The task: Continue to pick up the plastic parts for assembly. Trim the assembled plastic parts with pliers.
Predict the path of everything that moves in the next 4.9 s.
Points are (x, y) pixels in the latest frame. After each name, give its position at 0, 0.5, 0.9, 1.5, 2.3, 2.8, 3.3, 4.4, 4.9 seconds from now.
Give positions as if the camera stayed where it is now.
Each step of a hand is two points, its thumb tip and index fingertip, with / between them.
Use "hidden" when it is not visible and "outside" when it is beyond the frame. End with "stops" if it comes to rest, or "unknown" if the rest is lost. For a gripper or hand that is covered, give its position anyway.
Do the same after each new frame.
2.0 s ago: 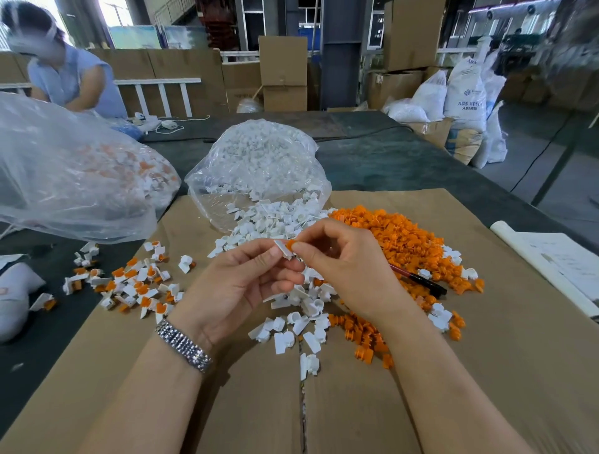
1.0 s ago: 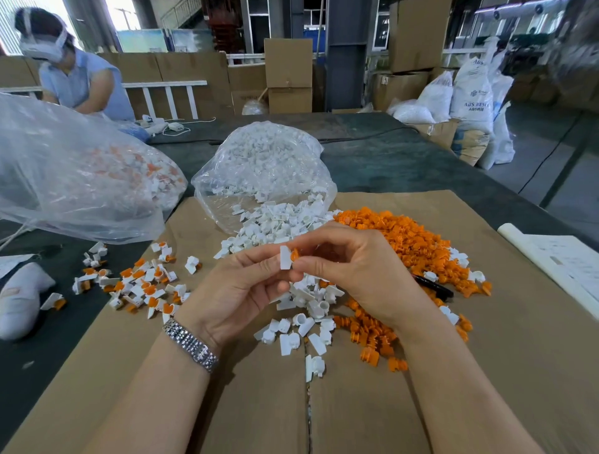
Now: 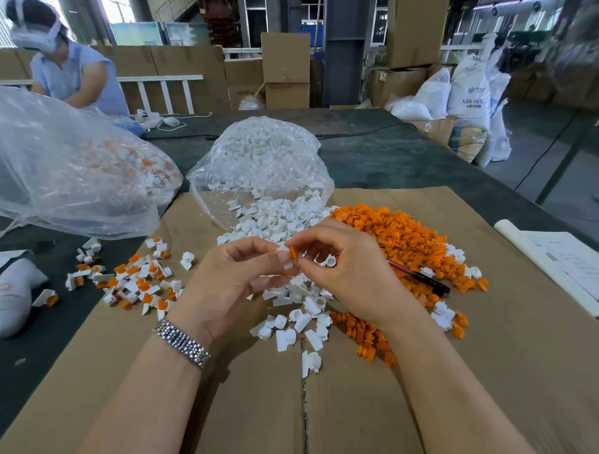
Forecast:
pliers with red and black handles: (401, 270) (388, 268) (384, 254) (307, 281) (297, 287) (378, 261) (413, 277) stops
white plastic part: (285, 255) (272, 251) (269, 245) (260, 235) (261, 240) (273, 248) (275, 252) (188, 255) hidden
orange plastic part: (293, 253) (279, 248) (276, 242) (266, 233) (265, 238) (278, 243) (278, 245) hidden hidden
left hand: (289, 258)/(285, 256) (278, 253)/(272, 251) (277, 247)/(271, 245) (269, 236)/(262, 234) (265, 245)/(265, 247) (268, 239)/(271, 247) (272, 243)/(270, 257) (196, 249)/(188, 247) (257, 276)/(250, 273)
right hand: (298, 260)/(289, 243) (348, 261)/(378, 245) (360, 241)/(377, 259) (286, 272)/(297, 279) (270, 260)/(305, 281) (341, 253)/(367, 257) (274, 252)/(284, 247) (353, 259)/(340, 260) (347, 264)/(344, 261)

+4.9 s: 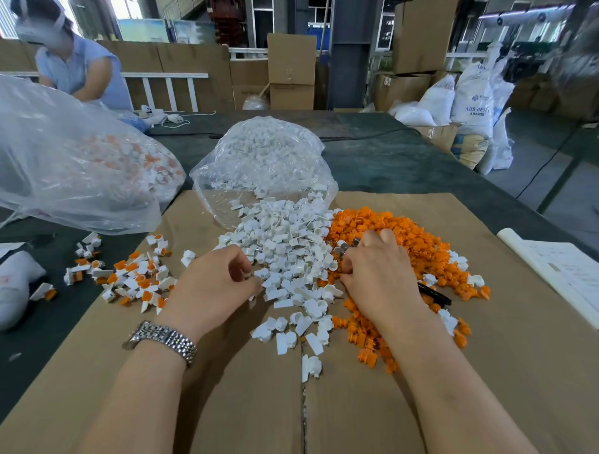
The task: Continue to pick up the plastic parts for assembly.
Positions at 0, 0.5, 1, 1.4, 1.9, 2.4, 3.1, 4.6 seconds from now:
white plastic part: hidden (265, 267) (290, 251) (287, 246) (300, 255) (290, 248) (287, 250) (285, 253)
orange plastic part: hidden hidden (309, 243) (298, 247) (306, 250) (301, 245) (295, 247) (294, 254)
left hand: (258, 277)/(251, 274) (271, 268)/(274, 262) (284, 260)/(294, 248) (291, 259)/(298, 242) (305, 261)/(304, 243) (292, 257)/(297, 237) (286, 251)/(290, 242) (291, 263)/(286, 256)
right hand: (349, 268)/(346, 265) (327, 249)/(319, 245) (314, 241)/(313, 238) (306, 246)/(304, 245) (307, 249)/(310, 256) (302, 253)/(296, 235) (298, 257)/(297, 236) (294, 264)/(291, 247)

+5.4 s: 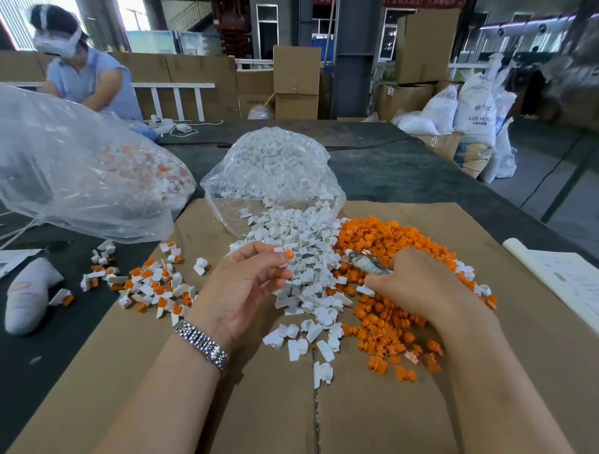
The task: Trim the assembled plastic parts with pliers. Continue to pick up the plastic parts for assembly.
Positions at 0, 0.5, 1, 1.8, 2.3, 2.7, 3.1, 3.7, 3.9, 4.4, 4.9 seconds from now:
pliers with red and black handles: (398, 279) (342, 292) (328, 302) (325, 304) (327, 313) (318, 310) (353, 290) (401, 279) (402, 281) (423, 290) (423, 290)
white plastic part: (282, 253) (275, 244) (277, 249) (279, 253) (277, 252) (275, 253) (259, 254) (207, 272) stops
orange plastic part: (289, 254) (282, 243) (283, 249) (284, 253) (283, 253) (280, 254) (265, 253) (203, 275) stops
white plastic part: hidden hidden hidden hidden hidden hidden hidden (288, 299) (284, 295) (286, 274) (310, 270)
left hand: (291, 258)/(285, 253) (284, 248)/(280, 243) (285, 254)/(277, 250) (285, 260)/(280, 259) (283, 256)/(280, 256) (281, 260)/(279, 260) (258, 251)/(263, 255) (299, 303)/(288, 295) (292, 296)/(287, 293) (289, 281)/(294, 267) (311, 280)/(315, 263)
right hand: (366, 279)/(396, 284) (330, 288)/(328, 300) (302, 279)/(315, 309) (296, 282)/(315, 310) (300, 288)/(312, 314) (293, 285)/(317, 310) (314, 261)/(331, 292) (359, 268)/(388, 258) (354, 265)/(377, 252) (348, 281)/(350, 281) (328, 257)/(328, 247)

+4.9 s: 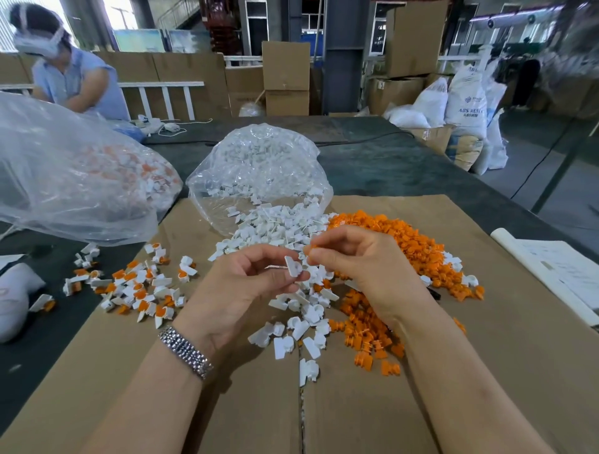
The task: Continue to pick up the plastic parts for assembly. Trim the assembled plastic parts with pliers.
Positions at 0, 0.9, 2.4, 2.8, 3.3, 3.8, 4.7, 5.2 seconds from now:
pliers with red and black handles: (431, 293) (431, 293) (431, 293) (431, 293) (431, 293) (431, 293) (347, 265) (303, 298)
white plastic part: (293, 267) (298, 267) (289, 254) (283, 262) (285, 256) (281, 258) (258, 240) (258, 243)
orange plastic part: (310, 259) (306, 265) (298, 256) (292, 258) (293, 256) (290, 258) (266, 239) (265, 243)
left hand: (294, 277)/(298, 259) (302, 272)/(301, 257) (288, 255)/(290, 250) (286, 261)/(287, 258) (284, 263)/(287, 257) (285, 263)/(282, 257) (263, 242)/(263, 239) (264, 245)/(262, 243)
right hand: (311, 253)/(311, 243) (309, 254)/(307, 255) (302, 263)/(295, 246) (293, 266)/(292, 248) (297, 264)/(294, 247) (298, 256)/(303, 236) (322, 262)/(313, 263) (273, 278)/(293, 304)

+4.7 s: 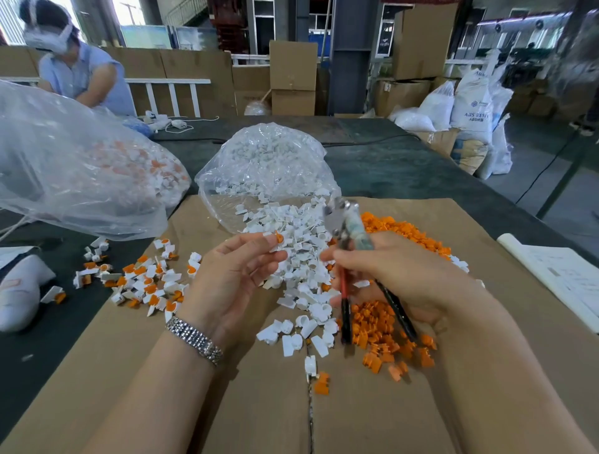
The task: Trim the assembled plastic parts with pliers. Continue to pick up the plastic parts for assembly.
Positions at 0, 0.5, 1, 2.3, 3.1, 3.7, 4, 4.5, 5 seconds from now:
pliers with red and black handles: (360, 265) (319, 296) (316, 300) (394, 278) (414, 279) stops
white plastic part: (271, 239) (272, 241) (273, 245) (196, 265) stops
orange plastic part: (279, 238) (278, 241) (278, 245) (196, 267) stops
orange plastic part: hidden hidden hidden hidden hidden (326, 250) (306, 250) (307, 257) (308, 260)
left hand: (275, 241)/(274, 237) (276, 243)/(273, 242) (275, 246)/(275, 246) (295, 294)/(290, 283) (292, 274)/(289, 264) (292, 264)/(302, 251) (296, 266)/(306, 251) stops
right hand: (332, 262)/(323, 263) (284, 276)/(303, 302) (279, 270)/(299, 300) (349, 268)/(377, 253) (345, 299)/(346, 294) (333, 245)/(331, 247) (315, 250)/(315, 254) (308, 261)/(317, 261) (307, 269)/(306, 252)

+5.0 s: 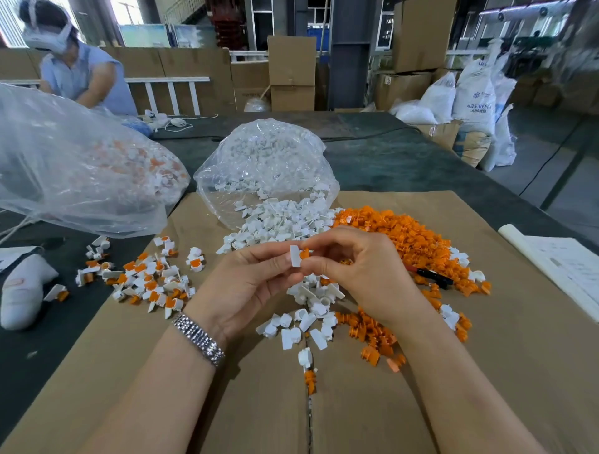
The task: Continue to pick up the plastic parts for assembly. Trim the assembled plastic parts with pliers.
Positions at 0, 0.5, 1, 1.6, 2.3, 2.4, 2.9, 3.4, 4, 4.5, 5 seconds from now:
pliers with red and black handles: (416, 271) (416, 271) (416, 271) (393, 267) (363, 259) (336, 279) (319, 292) (314, 295) (367, 260) (394, 269) (394, 270)
white plastic part: (295, 256) (294, 254) (293, 255) (285, 252) (272, 240) (268, 240) (271, 240) (272, 244) (267, 242) hidden hidden
orange plastic part: (305, 254) (302, 257) (301, 258) (292, 249) (278, 237) (274, 237) (276, 238) (277, 243) (273, 237) hidden hidden
left hand: (293, 261)/(304, 249) (297, 265)/(296, 259) (298, 265)/(292, 259) (288, 257)/(286, 253) (276, 243)/(277, 241) (273, 240)/(274, 240) (280, 245)/(275, 243) (276, 253)/(278, 252) (259, 234)/(263, 247) (220, 245)/(214, 244) (296, 300)/(291, 288)
right hand: (304, 262)/(303, 245) (301, 266)/(302, 247) (306, 261)/(305, 245) (362, 265)/(387, 272) (330, 246)/(335, 258) (306, 267)/(314, 281) (288, 264)/(299, 287) (275, 257)/(308, 289) (332, 222)/(358, 265) (350, 260)/(378, 250) (337, 326)/(344, 310)

